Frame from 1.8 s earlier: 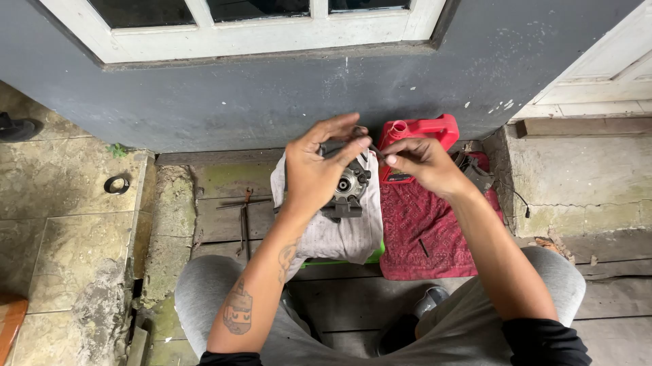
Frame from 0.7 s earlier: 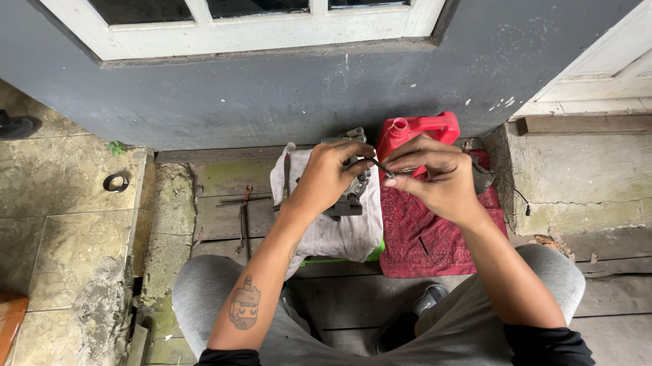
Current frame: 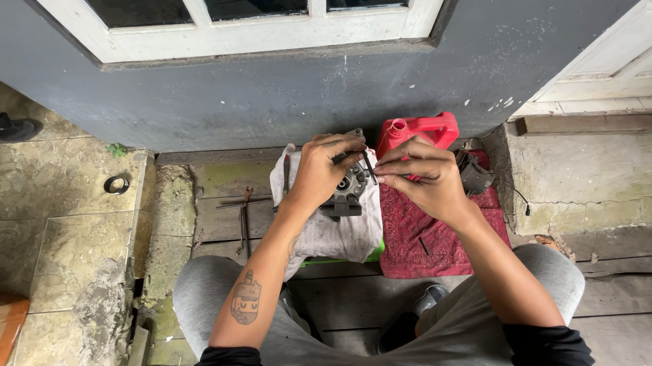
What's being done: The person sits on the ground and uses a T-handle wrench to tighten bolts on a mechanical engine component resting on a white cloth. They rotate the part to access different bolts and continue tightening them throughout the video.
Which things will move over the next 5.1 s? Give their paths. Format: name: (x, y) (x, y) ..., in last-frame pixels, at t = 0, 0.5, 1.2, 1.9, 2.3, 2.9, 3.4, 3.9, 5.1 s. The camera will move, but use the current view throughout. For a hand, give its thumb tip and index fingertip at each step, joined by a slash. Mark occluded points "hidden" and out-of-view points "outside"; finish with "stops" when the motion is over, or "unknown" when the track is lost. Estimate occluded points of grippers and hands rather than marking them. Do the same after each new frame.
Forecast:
long dark bolt: (369, 167) (389, 170) (390, 163) (390, 164) (393, 140) (383, 150) hidden hidden hidden
left hand: (362, 154)/(367, 145) (350, 159)/(354, 134) (347, 168)/(342, 130) (356, 175)/(354, 136) (359, 167)/(364, 148) (373, 169)/(378, 155) (382, 173)/(383, 164) (364, 148)/(351, 141) (359, 135)/(361, 123)
right hand: (376, 178)/(379, 173) (387, 165)/(388, 164) (388, 156)/(389, 156) (388, 159)/(390, 160) (409, 138)/(413, 128) (380, 147)/(369, 139) (375, 164)/(367, 149) (365, 165)/(365, 157) (472, 193)/(479, 188)

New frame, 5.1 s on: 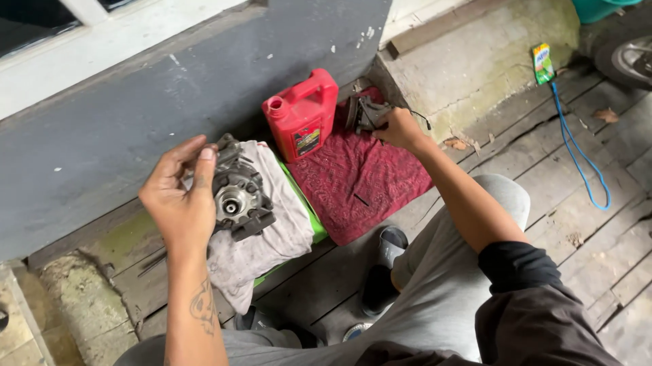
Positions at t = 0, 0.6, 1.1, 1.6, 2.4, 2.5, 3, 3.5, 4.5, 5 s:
long dark bolt: hidden (388, 156) (392, 158) (402, 156) (400, 155) (400, 154) (396, 144) hidden hidden (377, 176)
left hand: (209, 153)/(202, 139) (191, 159)/(177, 140) (176, 180)/(162, 163) (173, 185)/(159, 171) (164, 195)/(149, 180) (163, 195)/(149, 180) (154, 187)/(139, 172) (123, 188)/(107, 171) (88, 224)/(86, 217) (162, 274)/(164, 269)
right hand: (373, 136)/(377, 128) (395, 169)/(397, 167) (404, 166)/(403, 169) (414, 163)/(415, 166) (412, 162)/(416, 166) (412, 163)/(415, 165) (401, 148)/(405, 157) (308, 99)/(316, 109) (241, 190)/(228, 181) (253, 182)/(238, 173)

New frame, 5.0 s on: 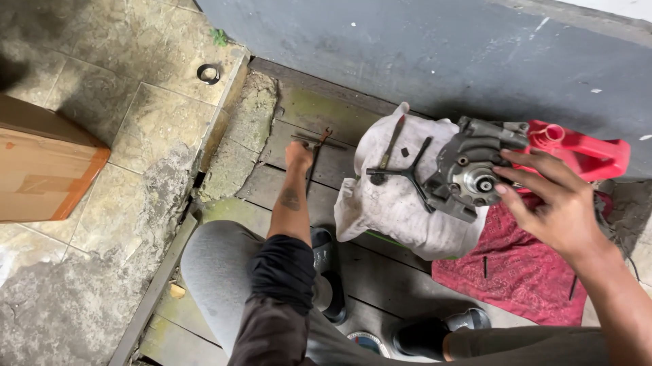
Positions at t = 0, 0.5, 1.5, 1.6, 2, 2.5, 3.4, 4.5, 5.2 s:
thin T-handle wrench: (314, 161) (316, 152) (322, 156) (321, 155) (331, 156) (308, 146) (355, 250) stops
small rusty open-end wrench: (323, 138) (323, 138) (323, 138) (323, 138) (323, 138) (323, 138) (329, 146) (325, 170) (325, 170)
left hand: (304, 152)/(306, 151) (313, 167)/(311, 169) (315, 182)/(306, 181) (312, 180)/(305, 182) (322, 179)/(316, 178) (299, 178)/(299, 179) (332, 171)/(324, 159) (299, 186)/(297, 179) (437, 63)/(443, 32)
right hand: (502, 187)/(502, 168) (507, 196)/(506, 174) (507, 198)/(506, 175) (506, 197)/(505, 174) (504, 196)/(503, 173) (504, 196)/(504, 174) (506, 195)/(507, 174) (500, 191)/(497, 171) (485, 197)/(489, 179)

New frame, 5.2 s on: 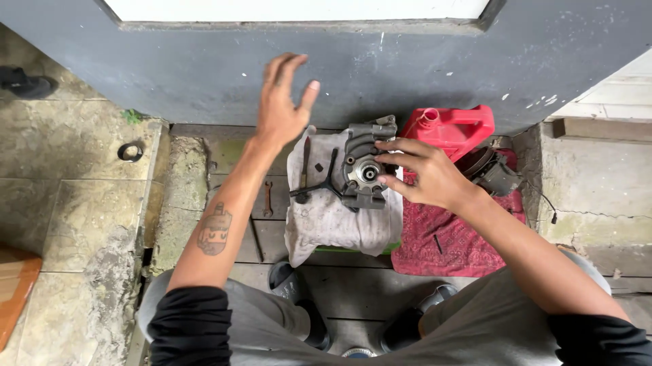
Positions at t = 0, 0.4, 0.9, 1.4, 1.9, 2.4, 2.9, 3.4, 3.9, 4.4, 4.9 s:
black Y-shaped socket wrench: (327, 184) (327, 184) (327, 184) (327, 184) (317, 169) (350, 139) (383, 144) (381, 150) (381, 150) (382, 149) (369, 149)
left hand: (313, 81)/(307, 56) (342, 166)/(358, 143) (347, 163)/(354, 156) (313, 178)/(318, 161) (296, 180)/(322, 170) (337, 156)/(347, 143) (363, 161)/(370, 145) (361, 160)/(373, 140) (363, 156)/(374, 136) (360, 153)/(373, 132) (356, 151)/(365, 140)
right hand: (381, 176)/(380, 161) (385, 181)/(381, 151) (388, 171)/(388, 161) (391, 169)/(385, 162) (397, 164)/(387, 159) (396, 160)/(387, 136) (395, 159)/(387, 136) (389, 166)/(384, 147) (389, 166)/(382, 150) (387, 164)/(379, 153) (376, 156)/(371, 151)

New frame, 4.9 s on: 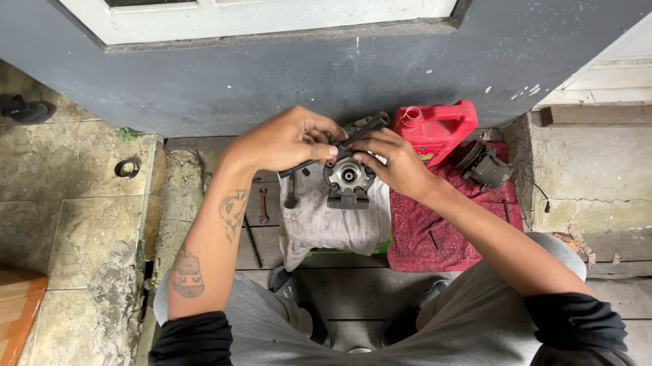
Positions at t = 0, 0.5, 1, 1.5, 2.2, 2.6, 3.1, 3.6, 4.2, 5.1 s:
black Y-shaped socket wrench: (341, 147) (340, 146) (357, 155) (364, 157) (358, 164) (356, 160) (347, 162) (353, 157) (350, 151) (363, 141)
grey metal compressor with central shaft: (348, 173) (348, 175) (356, 173) (353, 166) (353, 166) (353, 166) (353, 166) (353, 164) (353, 168) (356, 162)
left hand: (331, 150)/(342, 139) (333, 148)/(342, 135) (340, 164)/(353, 153) (362, 168)/(354, 167) (368, 167)/(352, 176) (369, 159)/(355, 174) (354, 163)/(349, 168) (361, 161)/(360, 155) (348, 157)/(350, 166) (352, 185)/(357, 171)
right hand: (355, 154)/(350, 149) (356, 155)/(351, 152) (357, 156)/(355, 154) (358, 197)/(363, 156) (353, 202)/(354, 151) (353, 199)/(353, 149) (355, 197)/(355, 143) (359, 193)/(357, 143) (357, 194)/(356, 143) (360, 194)/(360, 150)

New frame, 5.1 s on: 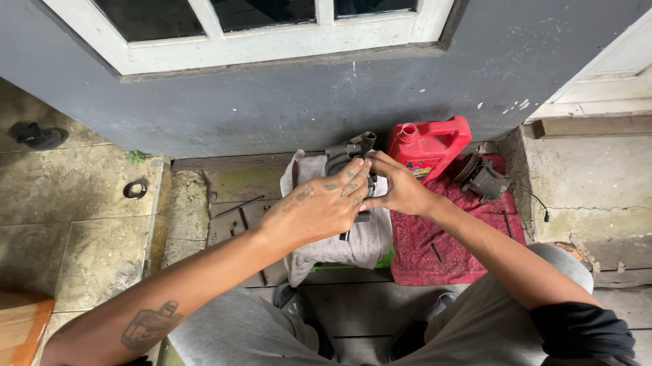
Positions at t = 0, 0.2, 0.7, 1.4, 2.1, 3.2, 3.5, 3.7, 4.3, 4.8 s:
black Y-shaped socket wrench: (361, 158) (338, 161) (363, 180) (353, 167) (353, 187) (355, 194) (355, 176) (349, 174) (346, 186) (360, 180)
left hand: (351, 199)/(356, 186) (356, 193)/(354, 186) (357, 176)/(355, 182) (339, 180)/(344, 173) (331, 188)/(332, 181) (343, 185)/(350, 180) (340, 176)/(360, 161) (341, 181)/(356, 165) (345, 201)/(343, 195) (345, 195)/(345, 177)

